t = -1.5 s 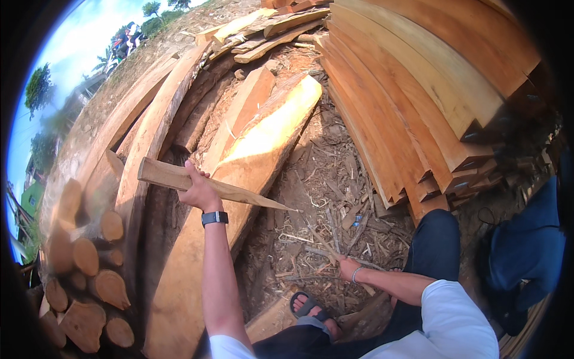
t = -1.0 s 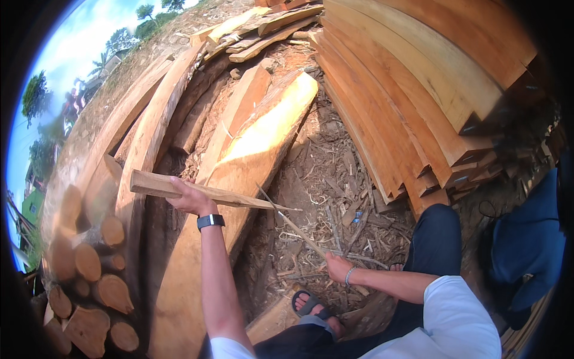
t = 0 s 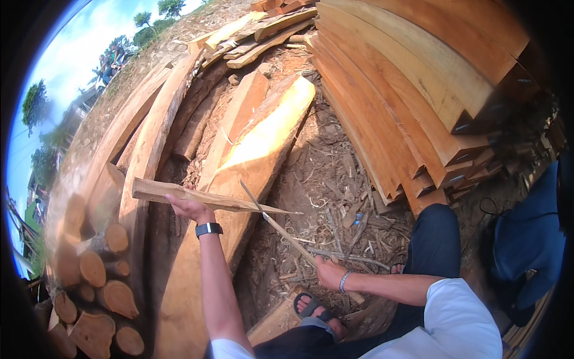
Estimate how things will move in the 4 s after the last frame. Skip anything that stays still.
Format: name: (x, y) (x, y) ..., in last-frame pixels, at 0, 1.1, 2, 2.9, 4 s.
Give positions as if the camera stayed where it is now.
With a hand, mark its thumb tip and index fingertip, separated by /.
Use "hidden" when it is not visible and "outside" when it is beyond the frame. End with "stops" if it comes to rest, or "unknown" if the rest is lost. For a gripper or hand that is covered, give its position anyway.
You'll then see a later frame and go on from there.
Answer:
long wooden-handled knife: (291, 239) (294, 238) (302, 241) (294, 240) (312, 241)
right hand: (325, 273)/(324, 263) (325, 272)/(328, 265) (329, 274)/(330, 266) (329, 274)/(329, 267) (340, 274)/(339, 262)

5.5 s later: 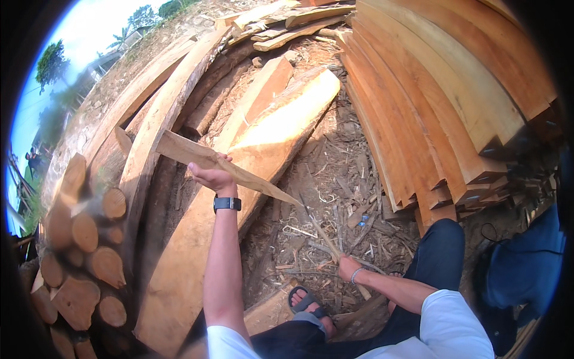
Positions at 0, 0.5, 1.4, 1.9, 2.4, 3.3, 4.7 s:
long wooden-handled knife: (326, 239) (334, 240) (333, 239) (320, 231) (332, 240) (335, 241) (318, 194)
right hand: (344, 267)/(345, 259) (349, 267)/(350, 260) (348, 267)/(349, 260) (345, 268)/(347, 259) (350, 267)/(351, 260) (352, 267)/(353, 260) (335, 246)/(341, 237)

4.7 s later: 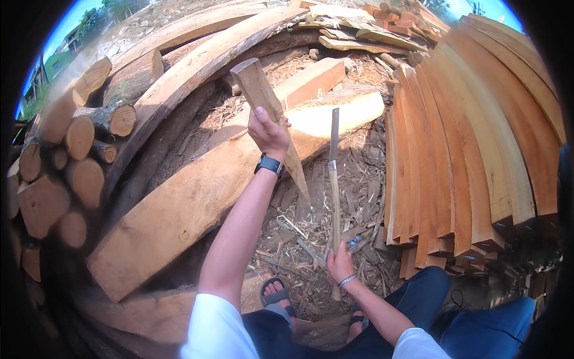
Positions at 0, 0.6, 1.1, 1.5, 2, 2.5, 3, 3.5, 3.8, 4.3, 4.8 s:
tapered wooden stake: (279, 130) (274, 127) (277, 120) (275, 121) (281, 121) (281, 126) (284, 121) (284, 119) (278, 119) (277, 119) (269, 124)
long wooden-handled knife: (335, 199) (344, 198) (338, 203) (322, 257) (330, 254) (338, 248) (323, 246) (323, 249) (331, 227) (334, 233) (327, 241)
left hand: (258, 106)/(274, 110) (267, 100)/(275, 107) (273, 98)/(280, 107) (271, 97)/(277, 106) (284, 93)/(283, 102) (282, 96)/(282, 104) (288, 95)/(285, 103) (284, 94)/(281, 104) (285, 95)/(280, 105) (281, 96)/(278, 106) (271, 98)/(271, 108)
right hand: (331, 252)/(339, 247) (336, 250)/(343, 246) (335, 252)/(340, 247) (331, 282)/(335, 283) (340, 281)/(343, 279) (336, 275)/(337, 274) (327, 278)/(331, 277) (331, 277)/(337, 280) (330, 264)/(333, 268) (334, 268)/(336, 272) (328, 271)/(330, 277)

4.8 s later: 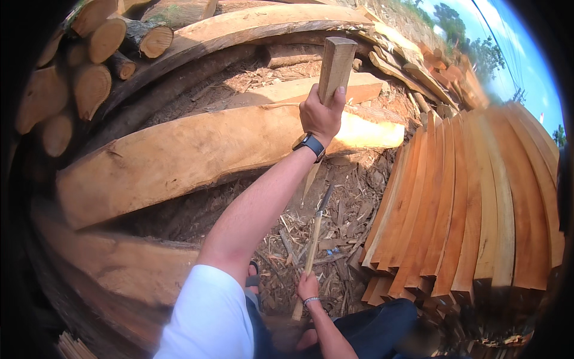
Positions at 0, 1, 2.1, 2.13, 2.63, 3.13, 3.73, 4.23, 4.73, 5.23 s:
tapered wooden stake: (325, 109) (325, 108) (325, 110) (328, 110) (330, 111) (327, 119) (326, 117) (326, 113) (335, 115) (337, 113)
long wooden-handled knife: (313, 242) (317, 233) (314, 240) (314, 240) (310, 246) (304, 249) (306, 240) (293, 254) (299, 246) (305, 246)
left hand: (343, 87)/(332, 96) (343, 86)/(332, 96) (342, 89)/(332, 96) (343, 89)/(333, 96) (346, 88)/(334, 94) (339, 86)/(329, 92) (339, 85)/(329, 92) (337, 85)/(330, 89) (351, 99)/(344, 101) (352, 92)/(343, 100)
right hand: (305, 271)/(304, 278) (306, 267)/(306, 274) (299, 277)/(302, 281) (300, 277)/(302, 282) (299, 279)/(303, 281) (296, 280)/(298, 284) (295, 279)/(297, 283) (289, 281)/(285, 290) (295, 276)/(290, 282) (300, 274)/(295, 280)

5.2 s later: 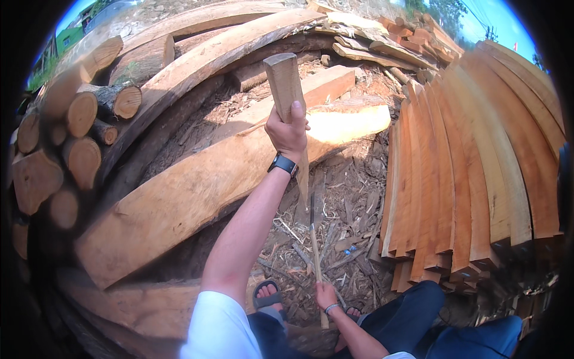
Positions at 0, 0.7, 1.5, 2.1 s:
long wooden-handled knife: (317, 253) (324, 236) (341, 227) (319, 257)
right hand: (319, 281)/(316, 288) (325, 271)/(324, 275) (329, 268)/(327, 274) (324, 284)/(328, 288)

